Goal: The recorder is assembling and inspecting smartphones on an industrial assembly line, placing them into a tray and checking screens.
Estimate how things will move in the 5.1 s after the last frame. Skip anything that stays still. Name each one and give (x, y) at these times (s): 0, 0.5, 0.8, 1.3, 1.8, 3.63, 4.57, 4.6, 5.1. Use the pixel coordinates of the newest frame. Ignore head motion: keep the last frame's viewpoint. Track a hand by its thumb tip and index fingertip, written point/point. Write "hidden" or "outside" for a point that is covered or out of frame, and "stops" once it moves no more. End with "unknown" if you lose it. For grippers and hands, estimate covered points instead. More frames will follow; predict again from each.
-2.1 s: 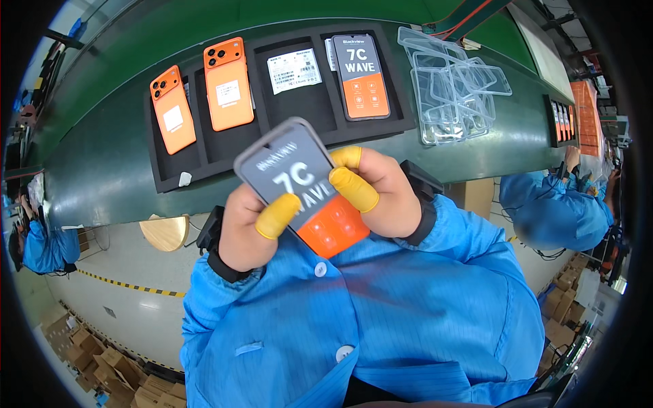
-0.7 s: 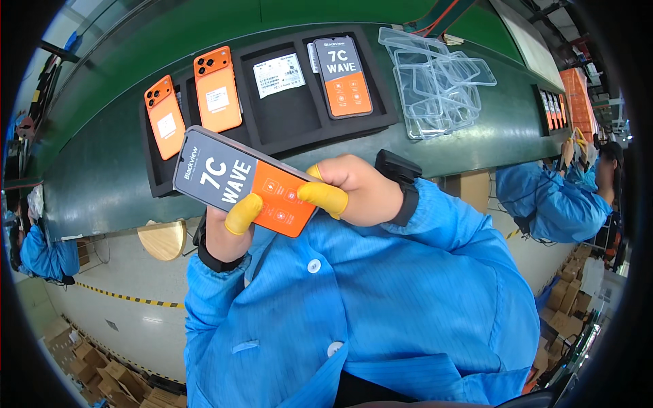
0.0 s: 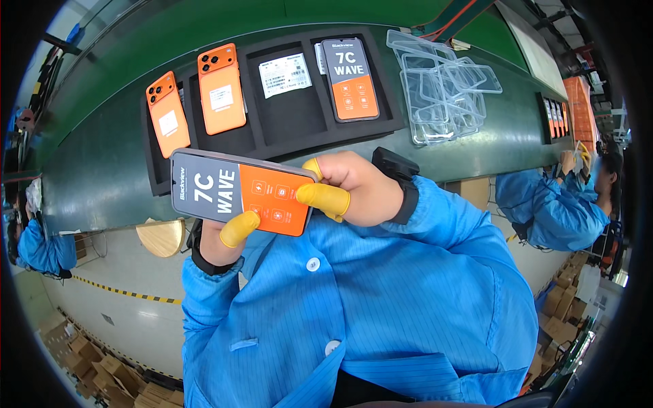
orange smartphone: (243, 191) (226, 176) (231, 183) (231, 208) (228, 199) (297, 122) (294, 81) (296, 82) (290, 95)
left hand: (248, 212)/(245, 178) (238, 198)/(236, 168) (241, 209)/(240, 185) (260, 230)/(262, 209) (247, 215)/(255, 190) (289, 163)/(298, 163) (282, 128)/(262, 103) (279, 130)/(257, 104) (258, 130)/(247, 115)
right hand: (299, 198)/(293, 202) (283, 217)/(276, 208) (287, 224)/(274, 217) (291, 234)/(279, 227) (291, 229)/(288, 223) (332, 151)/(319, 165) (415, 138)/(418, 124) (426, 126)/(431, 114) (461, 93)/(465, 87)

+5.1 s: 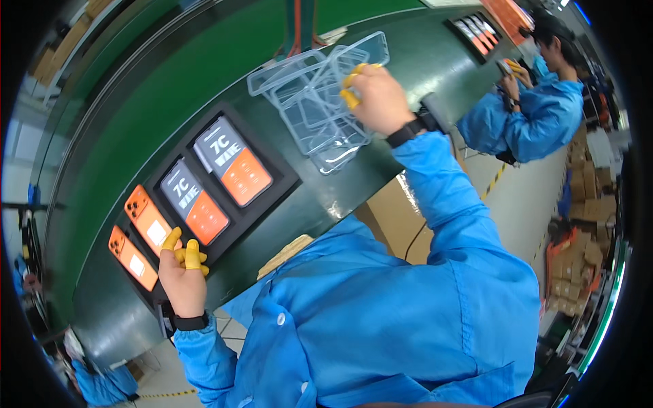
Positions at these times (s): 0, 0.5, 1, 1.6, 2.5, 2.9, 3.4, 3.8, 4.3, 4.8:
orange smartphone: (150, 219) (150, 219) (150, 219) (150, 216) (156, 196) (192, 105) (236, 80) (203, 212) (205, 274) (208, 276)
clear phone case: (359, 58) (273, 207) (204, 305) (200, 326) (203, 310) (202, 298) (209, 283) (191, 257) (195, 260) (199, 263)
left hand: (192, 244)/(181, 234) (258, 286)/(228, 259) (211, 326)/(204, 306) (189, 347)/(191, 327) (188, 332)/(193, 311) (180, 317)/(189, 298) (182, 302)/(193, 281) (173, 286)/(179, 258) (183, 291)/(174, 262) (186, 293)/(180, 269)
right hand: (349, 92)/(350, 83) (280, 277)/(274, 272) (204, 310)/(198, 307) (160, 244)/(160, 220) (170, 195)/(165, 185) (224, 119)/(204, 92) (275, 101)/(251, 67) (257, 212)/(216, 181) (259, 267)/(212, 242) (263, 269)/(215, 245)

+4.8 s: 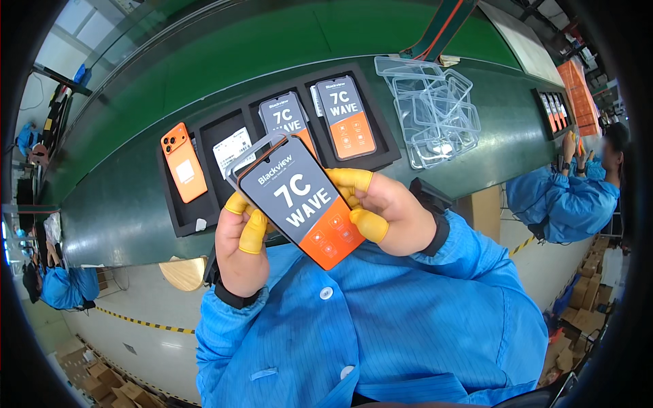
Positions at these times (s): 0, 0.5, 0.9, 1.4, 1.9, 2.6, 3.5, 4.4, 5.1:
orange smartphone: (302, 202) (301, 206) (302, 207) (305, 209) (302, 214) (297, 232) (305, 231) (307, 248) (292, 254)
clear phone case: (278, 191) (280, 197) (289, 202) (294, 205) (295, 211) (297, 232) (304, 230) (307, 244) (295, 251)
left hand: (255, 213)/(259, 187) (258, 215)/(261, 191) (266, 225)/(267, 194) (272, 228)/(273, 197) (278, 227)/(277, 202) (266, 233)/(271, 215) (274, 227)/(284, 207) (280, 247)/(283, 219) (268, 247)/(276, 223)
right hand: (355, 219)/(320, 177) (354, 223)/(319, 181) (351, 219)/(321, 174) (350, 220)/(319, 177) (344, 224)/(316, 185) (329, 245)/(315, 204) (328, 215)/(310, 194) (302, 218)/(288, 202) (293, 231)/(277, 218)

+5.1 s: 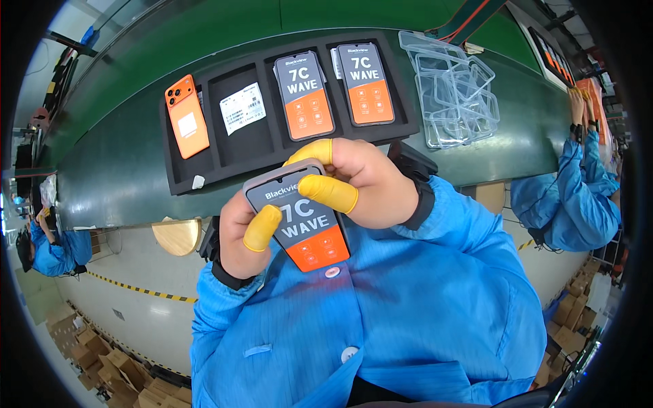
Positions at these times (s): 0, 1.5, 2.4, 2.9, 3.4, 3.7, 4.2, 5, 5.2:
orange smartphone: (302, 215) (291, 168) (265, 152) (265, 162) (251, 184) (249, 181) (250, 159) (262, 144) (269, 140)
clear phone case: (302, 215) (291, 168) (265, 152) (265, 162) (251, 184) (249, 181) (250, 159) (262, 144) (269, 140)
left hand: (272, 208)/(283, 182) (274, 189)/(290, 181) (284, 202)/(303, 205) (295, 218)/(305, 221) (285, 226)/(290, 243) (280, 227)/(286, 241) (273, 216)/(291, 211) (257, 192)/(276, 204) (266, 184)/(281, 202)
right hand: (303, 191)/(285, 176) (302, 156)/(288, 152) (312, 183)/(310, 198) (303, 190)/(302, 203) (285, 200)/(291, 211) (282, 201)/(287, 209) (287, 199)/(286, 211) (289, 174)/(302, 197) (295, 160)/(302, 190)

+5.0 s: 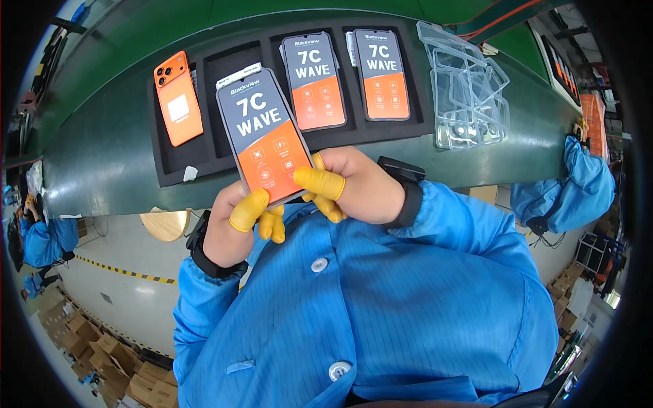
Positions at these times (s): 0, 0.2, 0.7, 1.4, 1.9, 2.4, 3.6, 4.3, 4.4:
orange smartphone: (265, 137) (273, 132) (275, 137) (240, 104) (244, 95) (242, 96) (244, 95) (239, 100) (240, 99)
orange smartphone: (178, 98) (178, 98) (178, 98) (178, 98) (187, 95) (182, 99) (148, 112) (153, 123) (160, 122)
clear phone case: (265, 137) (273, 132) (275, 137) (240, 104) (244, 95) (242, 96) (244, 95) (239, 100) (240, 99)
left hand: (260, 192)/(279, 204) (268, 182)/(284, 200) (263, 178)/(282, 177) (185, 153)/(195, 154) (191, 85)/(162, 75) (192, 81)/(158, 72) (132, 105)/(131, 104) (117, 125)/(134, 110) (123, 125)/(141, 109)
right hand: (296, 172)/(308, 196) (303, 157)/(308, 189) (299, 175)/(305, 195) (254, 136)/(252, 155) (260, 139)/(256, 153) (262, 146)/(257, 147) (260, 169)/(277, 128) (250, 164)/(262, 144) (252, 163)/(261, 149)

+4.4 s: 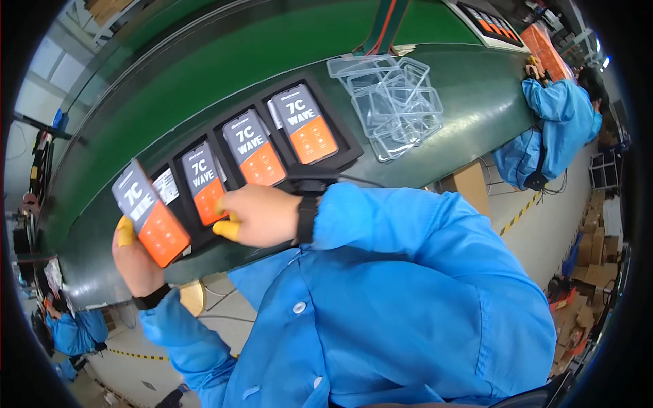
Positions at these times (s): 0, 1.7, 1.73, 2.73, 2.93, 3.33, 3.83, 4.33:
orange smartphone: (151, 212) (309, 168) (308, 168) (300, 176) (300, 175) (300, 166) (281, 171) (274, 172)
clear phone case: hidden hidden hidden hidden (390, 65) (372, 86) (304, 162) (317, 147)
left hand: (125, 219)/(136, 205) (273, 171)/(282, 162) (273, 171)/(281, 163) (266, 181)/(274, 169) (265, 181)/(273, 169) (263, 175)/(271, 161) (245, 185)/(255, 167) (238, 188)/(244, 170)
right hand: (222, 228)/(229, 217) (392, 104)/(399, 96) (396, 101)/(404, 93) (370, 114)/(382, 101) (411, 85)/(416, 79) (442, 95)/(423, 95) (373, 170)/(365, 159) (354, 180)/(346, 160)

